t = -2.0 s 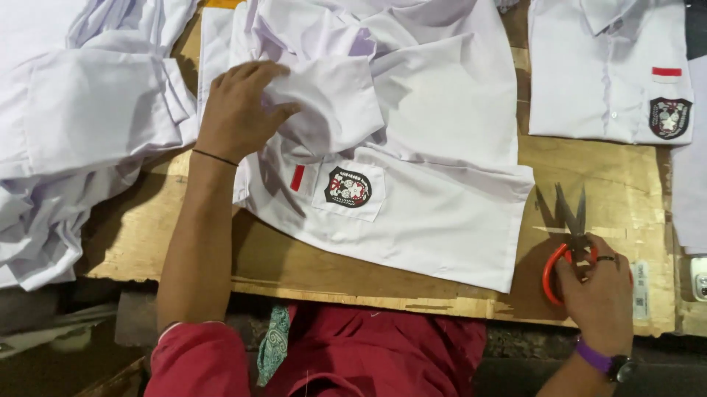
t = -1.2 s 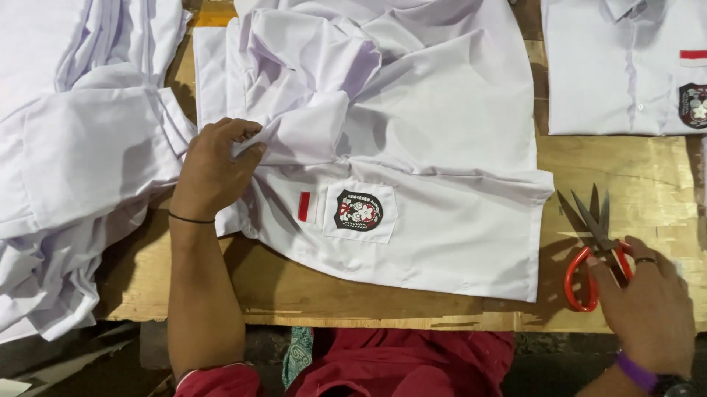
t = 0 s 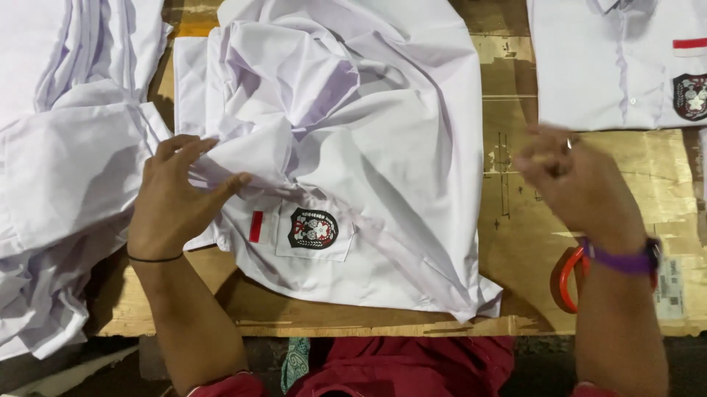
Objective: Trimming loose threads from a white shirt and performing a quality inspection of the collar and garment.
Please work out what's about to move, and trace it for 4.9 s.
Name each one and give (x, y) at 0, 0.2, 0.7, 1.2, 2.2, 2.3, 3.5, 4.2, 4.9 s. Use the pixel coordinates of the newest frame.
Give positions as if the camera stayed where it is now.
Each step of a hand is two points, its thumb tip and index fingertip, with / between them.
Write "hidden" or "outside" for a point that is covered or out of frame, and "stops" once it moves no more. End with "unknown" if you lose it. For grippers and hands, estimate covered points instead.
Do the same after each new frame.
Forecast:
white shirt with pocket badge: (353, 160) (347, 162) (376, 176) (379, 163) (385, 138) (389, 141) (384, 153) (373, 158) (361, 155)
left hand: (237, 177)/(213, 142) (224, 180)/(219, 155) (245, 86)/(250, 73) unknown
right hand: (516, 161)/(520, 134) (466, 99)/(495, 61) (527, 214)/(548, 193) (548, 227)/(547, 219) (464, 169)/(474, 138) (438, 193)/(429, 165) (363, 304)/(341, 270) (325, 380)/(309, 337) (311, 364)/(292, 310)

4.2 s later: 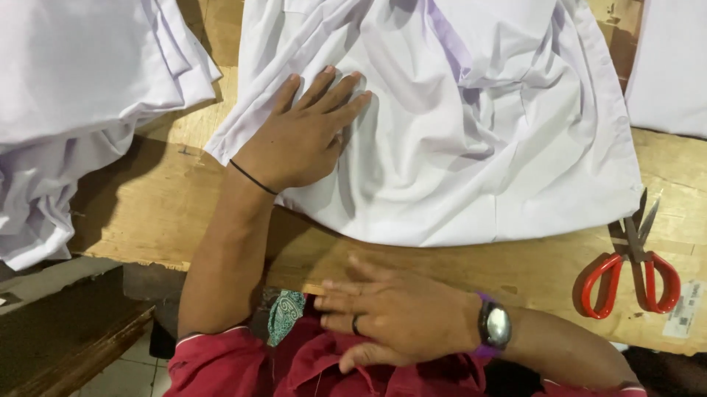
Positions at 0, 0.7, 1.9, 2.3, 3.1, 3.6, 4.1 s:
white shirt with pocket badge: (431, 110) (420, 104) (420, 94) (420, 93) (411, 99) (438, 91) (452, 67)
left hand: (334, 134)/(365, 97) (323, 136)/(357, 95) (293, 115)/(324, 47) (297, 110)/(328, 49) (304, 114)/(332, 63) (358, 92)/(333, 35) (357, 62)/(330, 16)
right hand: (340, 343)/(324, 294) (320, 321)/(308, 262) (304, 335)/(299, 283) (305, 350)/(305, 318) (317, 330)/(305, 295) (506, 143)/(528, 95) (562, 97)/(572, 65)

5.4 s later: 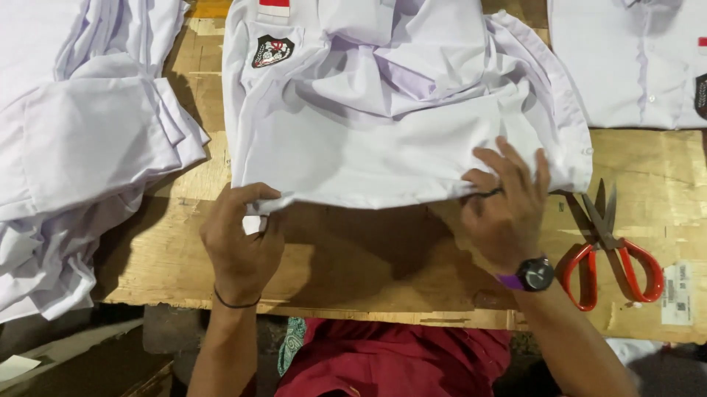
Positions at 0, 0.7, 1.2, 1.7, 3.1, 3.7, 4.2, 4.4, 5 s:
white shirt with pocket badge: (398, 99) (388, 129) (384, 128) (384, 128) (384, 135) (384, 138) (380, 132) (377, 132) (385, 137)
left hand: (269, 196)/(272, 193) (264, 246)/(277, 217) (339, 218)/(311, 155) (373, 193)/(349, 134) (365, 203)/(349, 150) (338, 189)/(322, 141) (369, 194)/(360, 145) (367, 193)/(359, 145) (338, 190)/(327, 141)
right hand: (478, 190)/(468, 178) (505, 244)/(490, 225) (451, 207)/(476, 167) (434, 216)/(444, 173) (377, 236)/(345, 210) (441, 221)/(455, 179) (420, 206)/(414, 176) (421, 206)/(417, 175) (454, 199)/(462, 160)

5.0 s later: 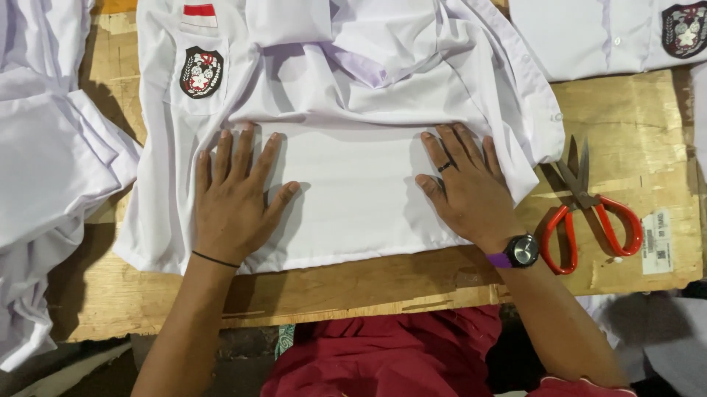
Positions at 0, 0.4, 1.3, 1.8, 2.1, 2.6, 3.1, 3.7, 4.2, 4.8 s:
white shirt with pocket badge: (337, 121) (336, 122) (342, 113) (352, 129) (367, 132) (348, 135) (328, 135) (327, 129) (321, 123) (320, 136)
left hand: (295, 185)/(276, 134) (273, 159)/(253, 112) (318, 68)/(329, 27) (432, 98)/(420, 32) (403, 88)/(412, 19) (286, 179)/(271, 117) (388, 184)/(401, 174) (417, 169)/(418, 166) (439, 394)/outside (295, 154)/(296, 87)
right hand: (421, 177)/(425, 134) (514, 146)/(512, 121) (507, 232)/(510, 219) (442, 287)/(439, 261) (452, 302)/(451, 285) (452, 214)/(451, 186) (430, 236)/(429, 206) (434, 234)/(436, 201) (436, 236)/(436, 205) (479, 185)/(472, 164)

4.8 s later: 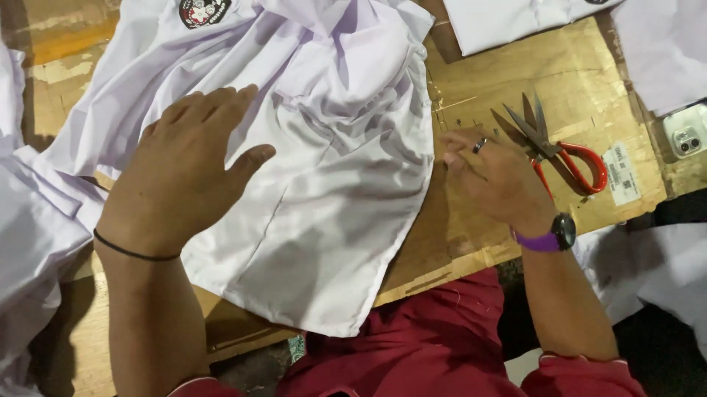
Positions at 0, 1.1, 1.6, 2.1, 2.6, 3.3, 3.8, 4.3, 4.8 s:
white shirt with pocket badge: (287, 138) (280, 131) (282, 130) (282, 130) (283, 131) (281, 136) (266, 160) (281, 141) (255, 119)
left hand: (266, 160)/(253, 94) (249, 136)/(237, 99) (250, 135)/(239, 99) (250, 136)/(240, 99) (250, 134)/(238, 96) (244, 125)/(240, 88) (259, 110)/(208, 13) (68, 5)/(97, 16) outside
right hand: (449, 154)/(438, 137) (443, 13)/(449, 24) (499, 20)/(496, 28) (442, 24)/(450, 10) (473, 2)/(469, 7) outside (232, 75)/(239, 78) (383, 54)/(414, 51) outside

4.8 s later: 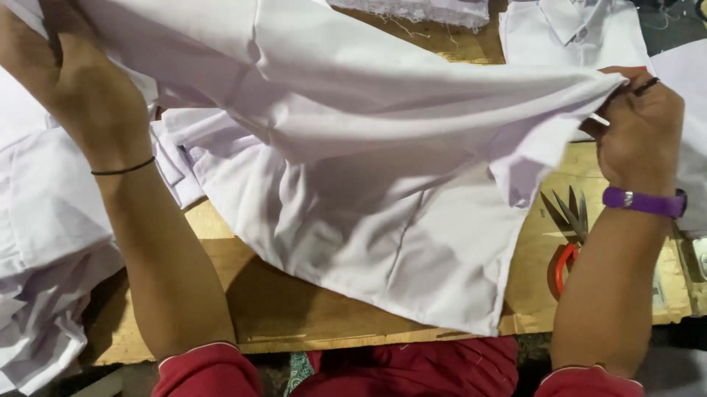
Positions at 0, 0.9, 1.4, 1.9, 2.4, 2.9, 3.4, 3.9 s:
white shirt with pocket badge: (359, 149) (365, 157) (377, 170) (390, 186) (406, 204) (404, 207) (401, 207) (370, 238)
left hand: outside (189, 63)/(167, 67) unknown
right hand: (600, 91)/(592, 79) (536, 111)/(564, 97) unknown

